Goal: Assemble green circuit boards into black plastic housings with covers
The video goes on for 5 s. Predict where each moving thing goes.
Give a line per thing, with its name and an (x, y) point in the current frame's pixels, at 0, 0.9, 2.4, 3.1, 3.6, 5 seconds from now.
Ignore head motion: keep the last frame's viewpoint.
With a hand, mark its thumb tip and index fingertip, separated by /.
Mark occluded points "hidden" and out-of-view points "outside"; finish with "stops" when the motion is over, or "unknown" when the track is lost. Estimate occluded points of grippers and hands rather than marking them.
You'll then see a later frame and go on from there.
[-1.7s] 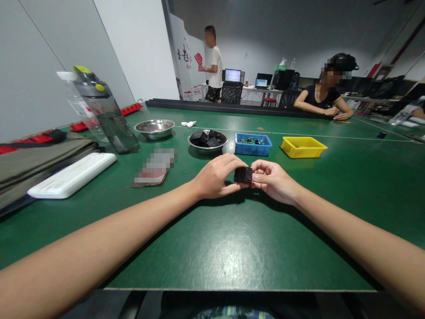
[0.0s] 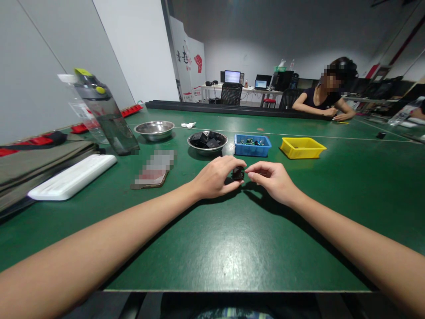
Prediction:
black rectangular open frame: (240, 173) (262, 172) (255, 177) stops
left hand: (242, 182)/(245, 169) (237, 180)/(234, 175) stops
right hand: (247, 176)/(245, 176) (257, 177)/(256, 172) (253, 184)/(254, 180) (256, 176)/(257, 178) (255, 177)/(257, 180) (254, 189)/(248, 176)

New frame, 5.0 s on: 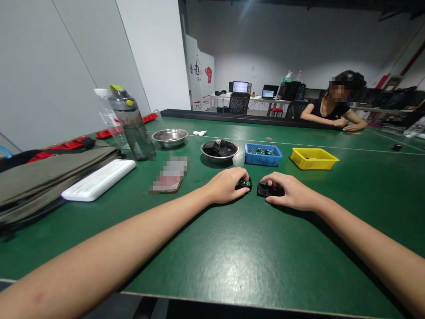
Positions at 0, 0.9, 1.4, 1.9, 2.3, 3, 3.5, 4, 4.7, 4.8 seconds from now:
black rectangular open frame: (267, 190) (268, 189) (264, 181) (262, 183) (260, 178) (260, 179) (255, 171) (235, 161) (235, 169) (237, 169)
black square cover: hidden hidden (263, 180) (260, 182) (260, 178) (262, 178) (262, 172) (269, 169) stops
left hand: (248, 190)/(247, 185) (248, 190)/(248, 182) (251, 192)/(251, 182) (255, 181)/(255, 176) (259, 182)/(255, 177) (259, 180)/(253, 179) (249, 170)/(243, 171) (233, 165)/(230, 166) (232, 170)/(227, 172) (233, 171)/(229, 172)
right hand: (267, 199)/(261, 185) (272, 193)/(261, 187) (264, 184)/(260, 174) (262, 185)/(258, 176) (263, 184)/(260, 173) (261, 188)/(259, 176) (269, 176)/(270, 174) (263, 182)/(266, 172) (250, 191)/(248, 171) (248, 192)/(246, 171)

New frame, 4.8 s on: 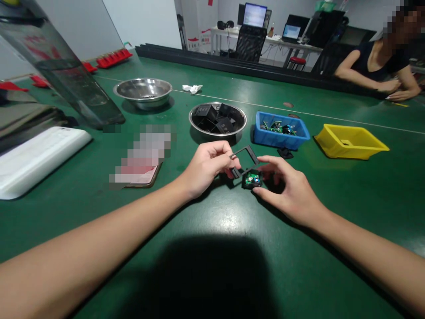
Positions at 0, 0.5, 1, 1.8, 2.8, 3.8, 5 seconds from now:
black housing with green circuit board: (252, 180) (254, 186) (248, 180) (258, 190) (259, 193) (259, 195) (261, 198)
black rectangular open frame: (244, 162) (262, 179) (279, 159) (260, 189) (262, 191) (261, 193) (263, 196)
left hand: (236, 164)/(229, 164) (257, 180)/(245, 174) (248, 193)/(247, 176) (257, 206)/(257, 181) (259, 207)/(253, 187) (260, 209)/(252, 191) (261, 214)/(252, 194)
right hand: (254, 191)/(255, 161) (268, 185)/(267, 166) (285, 172)/(283, 153) (266, 204)/(262, 180) (268, 207)/(261, 183) (269, 210)/(261, 185) (272, 215)/(264, 185)

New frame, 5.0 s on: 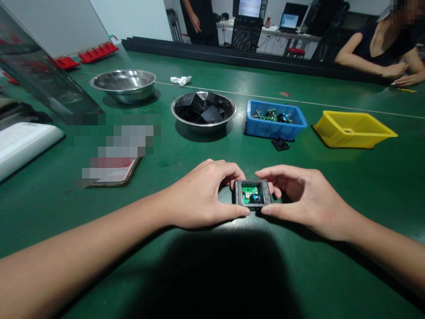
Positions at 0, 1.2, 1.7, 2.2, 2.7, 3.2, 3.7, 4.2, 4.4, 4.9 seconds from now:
right hand: (262, 215)/(254, 180) (264, 216)/(254, 188) stops

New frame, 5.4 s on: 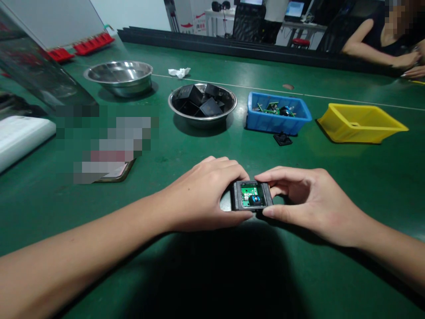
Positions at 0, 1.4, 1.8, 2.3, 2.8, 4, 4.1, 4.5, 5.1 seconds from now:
black rectangular open frame: (252, 195) (253, 194) (254, 186) (254, 196) (254, 199) stops
left hand: (250, 213)/(246, 190) (250, 215)/(247, 185) (248, 202)/(245, 185) (244, 216)/(244, 188) (243, 217)/(243, 191) (243, 218)/(243, 191) (243, 218)/(243, 192) (245, 217)/(242, 191) (248, 216)/(242, 195)
right hand: (262, 217)/(252, 187) (262, 216)/(254, 184) (264, 205)/(256, 179) (263, 217)/(256, 187) (263, 220)/(255, 188) stops

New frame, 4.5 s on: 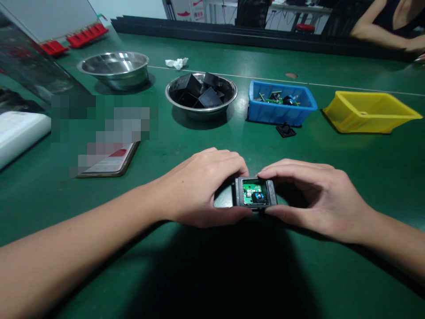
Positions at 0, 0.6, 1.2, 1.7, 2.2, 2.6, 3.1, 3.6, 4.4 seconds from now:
black housing with green circuit board: (255, 194) (255, 194) (256, 195) (253, 189) (244, 171) (242, 169) (245, 173) (246, 181) (245, 181)
black rectangular open frame: (256, 192) (256, 193) (257, 194) (253, 188) (244, 170) (243, 168) (246, 171) (246, 180) (246, 179)
black square cover: (286, 130) (286, 130) (286, 130) (286, 130) (281, 150) (292, 151) (291, 157) (285, 164) (283, 163)
left hand: (247, 210)/(244, 184) (250, 209)/(244, 188) (251, 210)/(242, 190) (250, 206)/(248, 180) (241, 187)/(238, 166) (239, 185)/(238, 163) (240, 186)/(242, 165) (239, 193)/(248, 172) (235, 194)/(241, 172)
right hand: (267, 215)/(257, 182) (265, 214)/(258, 183) (267, 213)/(257, 185) (278, 165)/(274, 140) (281, 156)/(279, 150) (292, 139)/(282, 153) (290, 141)/(283, 153) (288, 159)/(282, 150) (275, 175)/(284, 162)

